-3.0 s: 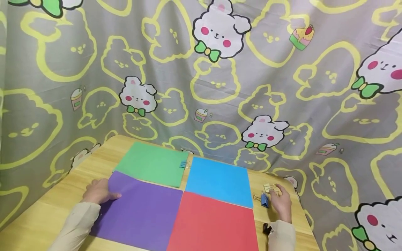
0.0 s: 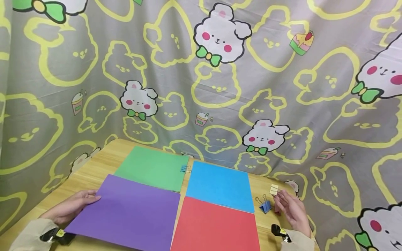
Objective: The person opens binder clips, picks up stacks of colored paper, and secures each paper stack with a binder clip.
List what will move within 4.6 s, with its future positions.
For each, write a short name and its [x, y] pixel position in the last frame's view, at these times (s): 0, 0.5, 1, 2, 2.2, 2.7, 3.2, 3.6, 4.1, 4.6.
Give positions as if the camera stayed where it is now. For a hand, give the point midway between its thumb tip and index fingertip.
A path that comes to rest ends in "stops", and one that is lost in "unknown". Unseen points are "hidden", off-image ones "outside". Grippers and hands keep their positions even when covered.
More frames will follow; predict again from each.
purple paper stack: hidden hidden [138, 195] [170, 179] [173, 178] [175, 177] [175, 177] [177, 178] stops
yellow binder clip: [274, 190] [273, 188] [272, 186] [260, 182] [255, 183] [244, 181] [232, 181] [224, 181] [220, 181] [216, 180]
right hand: [284, 192] [283, 191] [282, 189] [268, 184] [262, 183] [251, 182] [239, 181] [231, 182] [226, 181] [224, 181]

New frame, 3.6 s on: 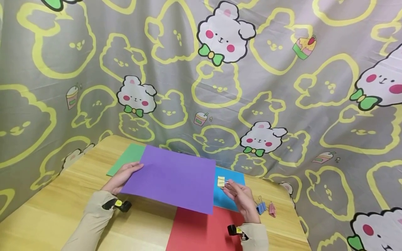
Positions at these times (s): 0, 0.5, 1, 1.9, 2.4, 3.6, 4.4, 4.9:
yellow binder clip: [222, 181] [217, 181] [214, 181] stops
right hand: [229, 183] [223, 182] [222, 182] stops

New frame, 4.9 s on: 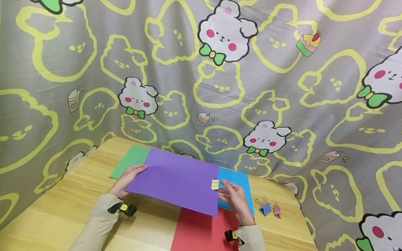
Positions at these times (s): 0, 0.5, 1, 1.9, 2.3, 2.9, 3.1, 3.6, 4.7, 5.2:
purple paper stack: [178, 180] [178, 180] [178, 181] [179, 179] [181, 183] [179, 185] [174, 187] [156, 191] [129, 213] [128, 215]
yellow binder clip: [215, 185] [216, 184] [215, 184] [216, 184] [218, 186] [216, 187] [212, 188] [197, 192] [170, 212] [169, 213]
left hand: [146, 166] [147, 166] [147, 166] [149, 165] [147, 165] [149, 170] [143, 172] [121, 174] [96, 192] [84, 190]
right hand: [222, 183] [222, 182] [222, 182] [217, 184] [214, 185] [215, 187] [210, 189] [193, 192] [168, 214] [167, 215]

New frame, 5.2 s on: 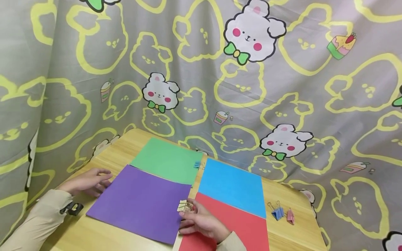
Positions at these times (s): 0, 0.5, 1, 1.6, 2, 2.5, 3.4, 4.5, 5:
left hand: [107, 175] [107, 174] [106, 173] [114, 170] [145, 164] [188, 167] [211, 172] [213, 170] [217, 170]
right hand: [182, 208] [181, 209] [182, 209] [214, 197] [246, 183] [265, 183] [284, 197] [278, 203] [277, 202]

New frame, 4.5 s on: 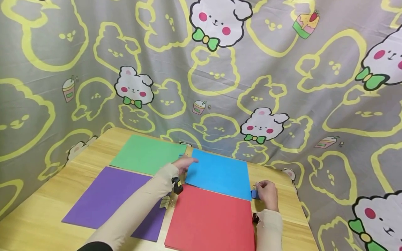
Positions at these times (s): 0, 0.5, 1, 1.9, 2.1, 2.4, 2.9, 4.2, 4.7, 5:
large blue binder clip: [255, 194] [255, 194] [255, 194] [255, 195] [255, 194] [252, 191] [252, 186] [242, 185] [251, 188] [254, 185]
left hand: [195, 161] [199, 161] [198, 158] [192, 167] [191, 167] [189, 165] [193, 169] [195, 170] [197, 167] [194, 164]
right hand: [259, 187] [259, 186] [258, 186] [257, 187] [258, 187] [258, 186] [262, 183] [251, 183] [261, 183] [264, 183]

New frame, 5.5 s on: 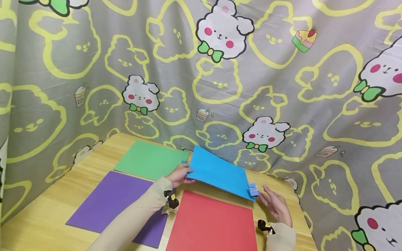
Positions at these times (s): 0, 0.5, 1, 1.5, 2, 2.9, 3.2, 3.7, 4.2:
blue paper stack: [220, 174] [216, 172] [211, 172] [209, 170] [207, 170] [208, 170] stops
large blue binder clip: [253, 190] [254, 185] [253, 183] [252, 179] [251, 179] [248, 178] [248, 178] [245, 178] [242, 177]
left hand: [192, 168] [186, 166] [179, 167] [174, 168] stops
right hand: [266, 190] [265, 185] [264, 183] [261, 183] [261, 181] [260, 179] [260, 179] [257, 178] [254, 178]

